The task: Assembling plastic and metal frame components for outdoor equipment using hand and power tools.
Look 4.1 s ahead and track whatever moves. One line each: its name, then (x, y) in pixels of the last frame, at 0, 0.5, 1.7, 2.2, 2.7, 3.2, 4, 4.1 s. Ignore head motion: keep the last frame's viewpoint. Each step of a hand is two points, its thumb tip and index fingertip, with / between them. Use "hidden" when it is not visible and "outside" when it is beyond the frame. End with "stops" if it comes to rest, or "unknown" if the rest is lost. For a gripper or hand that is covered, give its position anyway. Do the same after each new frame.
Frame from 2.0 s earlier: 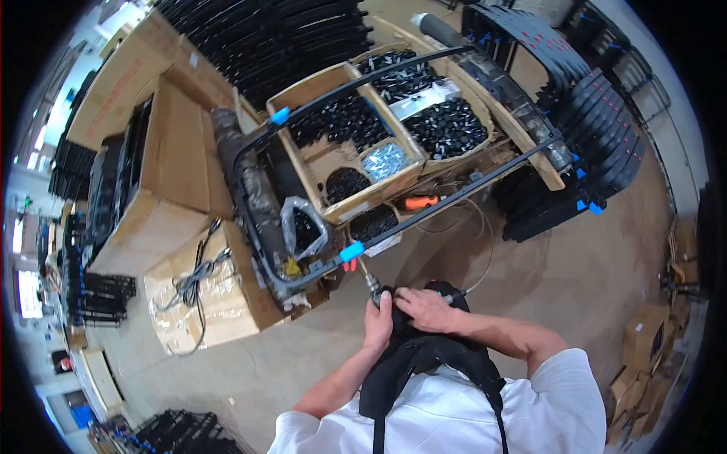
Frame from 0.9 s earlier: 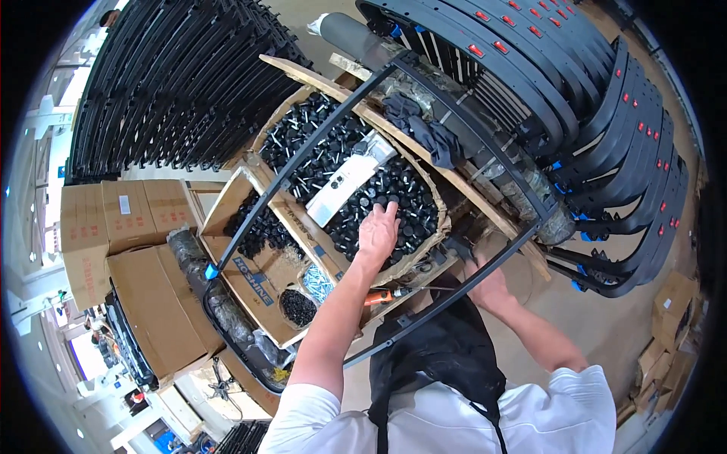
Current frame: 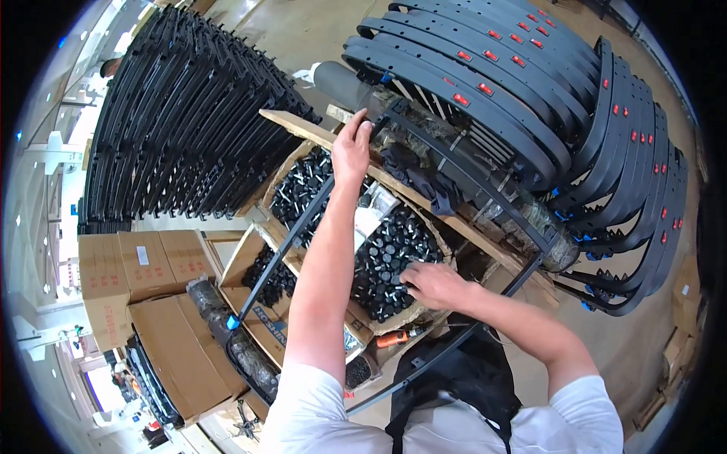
black U-shaped metal frame with blue clips: (389, 270) (377, 277) (411, 267) (413, 267) (410, 266) (410, 266) (397, 268) (398, 269)
black knob bolt: (368, 124) (375, 119) (377, 116) (379, 116) (376, 115) (380, 119) (386, 112) (389, 111)
black knob bolt: (408, 279) (505, 284) (546, 260) (546, 261) (544, 252) (562, 265) (544, 259) (545, 259)
left hand: (368, 124)/(363, 112) (371, 127)/(379, 110) (378, 115)/(380, 105) (379, 113)/(381, 104) (381, 112)/(379, 103) (384, 114)/(382, 104) (389, 110)/(371, 95) (399, 111)/(371, 93)
right hand: (412, 292)/(407, 280) (508, 294)/(501, 282) (545, 271)/(551, 254) (541, 266)/(555, 249) (540, 248)/(555, 244) (567, 276)/(568, 267) (539, 261)/(553, 259) (541, 259)/(555, 261)

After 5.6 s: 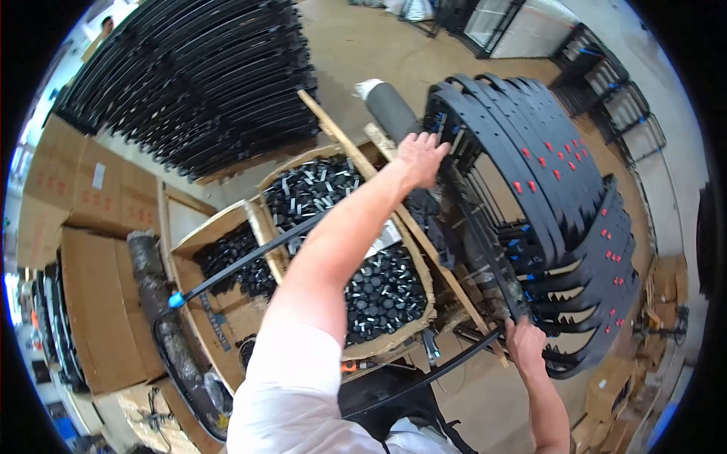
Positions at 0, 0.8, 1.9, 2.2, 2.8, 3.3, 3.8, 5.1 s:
black U-shaped metal frame with blue clips: (346, 309) (338, 315) (336, 315) (301, 334) stops
black knob bolt: hidden hidden hidden (264, 191) (245, 340) (303, 386) (333, 413) (373, 409)
black knob bolt: hidden hidden hidden hidden (275, 187) (272, 238) (261, 215) (261, 221)
left hand: (439, 165)/(438, 148) (439, 167)/(437, 153) (315, 165)/(314, 162) (273, 197)/(272, 194) (248, 346)/(247, 332) (307, 394)/(307, 377) (336, 423)/(327, 407) (375, 413)/(376, 399)
right hand: (509, 323)/(520, 329) (510, 328)/(522, 323) (510, 320)/(521, 322) (350, 213)/(362, 209) (279, 198)/(279, 184) (273, 244)/(270, 231) (257, 231)/(270, 215) (259, 223)/(265, 208)

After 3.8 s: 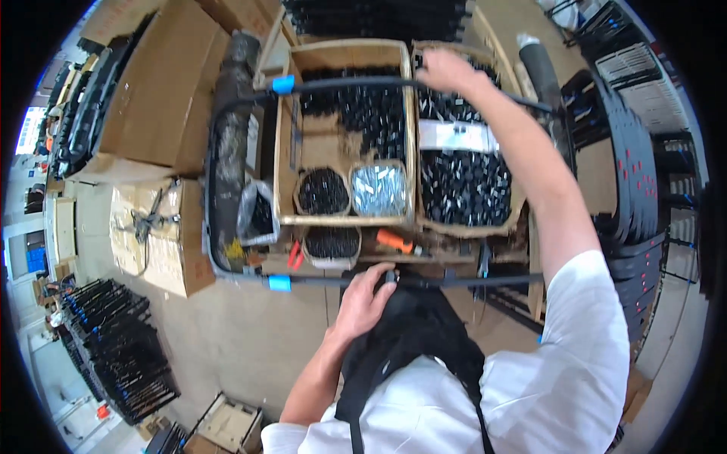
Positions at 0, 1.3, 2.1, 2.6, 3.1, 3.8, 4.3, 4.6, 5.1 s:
black U-shaped metal frame with blue clips: (384, 184) (383, 183) (376, 183) (372, 189) (368, 185) (364, 189) (368, 188) (361, 201) (366, 183)
black knob bolt: (390, 277) (431, 289) (437, 287) (444, 291) (442, 286) (443, 293) (439, 283) (447, 286) hidden
black knob bolt: (419, 64) (416, 68) (414, 70) (443, 82) (431, 72) (422, 74) (428, 67) (426, 76) (422, 72)
left hand: (388, 289)/(386, 267) (432, 294)/(439, 280) (437, 294)/(442, 283) (444, 298)/(449, 288) (436, 292)/(445, 286) (436, 300)/(448, 287) (439, 294)/(442, 276) (438, 295)/(449, 282) (449, 282)/(449, 263)
right hand: (411, 72)/(425, 69) (416, 68)/(424, 61) (412, 67)/(431, 67) (444, 81)/(443, 76) (446, 82)/(448, 80) (440, 78)/(443, 77) (435, 73)/(434, 69) (423, 80)/(435, 75) (422, 75)/(434, 71)

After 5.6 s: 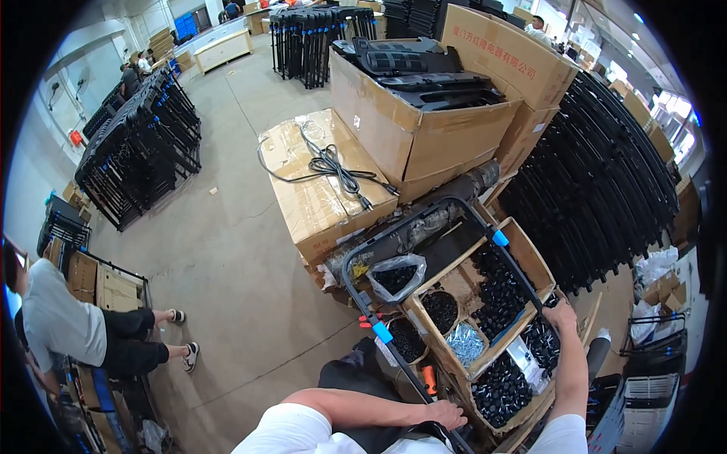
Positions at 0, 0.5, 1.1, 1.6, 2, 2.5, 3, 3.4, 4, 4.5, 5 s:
black U-shaped metal frame with blue clips: (463, 331) (465, 333) (474, 330) (475, 331) (472, 320) (491, 331) (503, 365) (490, 354) (488, 331) (490, 334) (494, 338)
black knob bolt: (551, 301) (550, 303) (558, 322) (556, 326) (556, 318) hidden hidden hidden hidden hidden hidden
bundled black power cord: (332, 167) (332, 167) (342, 162) (344, 165) (341, 170) (333, 180) (383, 301) (395, 315) (412, 337) (414, 333) (407, 316)
left hand: (453, 434)/(460, 424) (452, 433)/(465, 422) (353, 170)/(344, 171) (353, 160)/(346, 178) (346, 161)/(345, 173) (345, 201)/(345, 208) (398, 323)/(391, 324) (401, 330)/(391, 325) (412, 348)/(412, 339) (411, 343)/(410, 335) (396, 323)/(400, 316)
right hand: (557, 312)/(564, 314) (552, 312)/(563, 307) (554, 317)/(564, 318) (553, 325)/(566, 323) (554, 320)/(566, 319) (513, 335)/(519, 332) (435, 417)/(444, 414) (440, 428)/(449, 428) (458, 430)/(462, 430) (455, 425)/(459, 426) (450, 422)/(458, 424)

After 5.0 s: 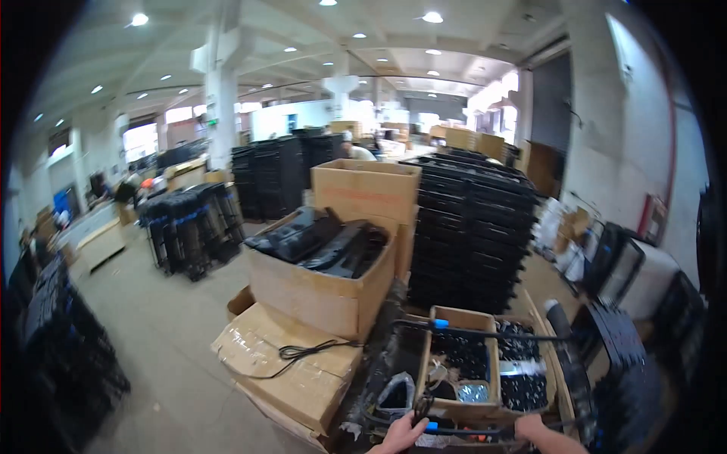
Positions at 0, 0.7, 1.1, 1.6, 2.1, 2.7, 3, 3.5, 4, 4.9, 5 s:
bundled black power cord: (419, 413) (438, 418) (431, 421) (449, 418) (442, 415) (450, 423) (457, 430) (443, 426) (395, 453) (375, 451) (373, 451)
left hand: (420, 420)/(415, 417) (443, 425)/(439, 430) (433, 429)/(429, 444) (394, 425)/(395, 398) (429, 383)/(429, 363) (448, 394)/(450, 399) (454, 402)/(444, 406) (438, 424)/(439, 422) (384, 444)/(388, 445) (377, 435)/(383, 440) (375, 434)/(381, 440)
right hand: (508, 433)/(513, 429) (469, 391)/(453, 400) (479, 349)/(472, 355) (460, 376)/(448, 381) (449, 417)/(436, 422) (457, 434)/(449, 432) (456, 437)/(452, 434) (450, 418)/(442, 430) (398, 448)/outside (383, 447)/(376, 453) (381, 446)/(375, 452)

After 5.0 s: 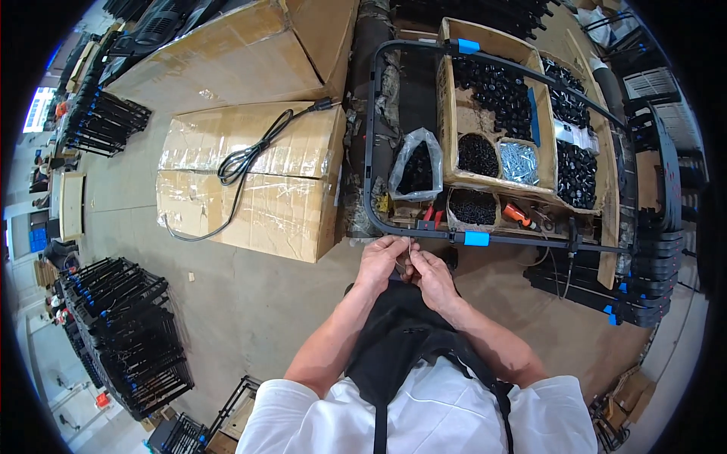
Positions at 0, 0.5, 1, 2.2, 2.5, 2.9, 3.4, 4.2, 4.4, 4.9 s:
bundled black power cord: (406, 263) (406, 266) (405, 264) (400, 265) (402, 261) (410, 258) (404, 242) (410, 233) (411, 236) (411, 243)
left hand: (405, 237)/(414, 245) (405, 241)/(410, 248) (400, 242)/(402, 249) (401, 270)/(404, 282) (400, 269)/(408, 279) (404, 271)/(411, 277) (404, 250)/(411, 249) (411, 242)/(416, 242) stops
right hand: (415, 252)/(408, 262) (415, 251)/(408, 262) (411, 254)/(403, 262) (422, 236)/(431, 235) (415, 194)/(418, 204) (407, 147)/(405, 159) (396, 177)/(404, 188) (422, 174)/(422, 172) (420, 175)/(422, 174) (438, 183)/(438, 177)

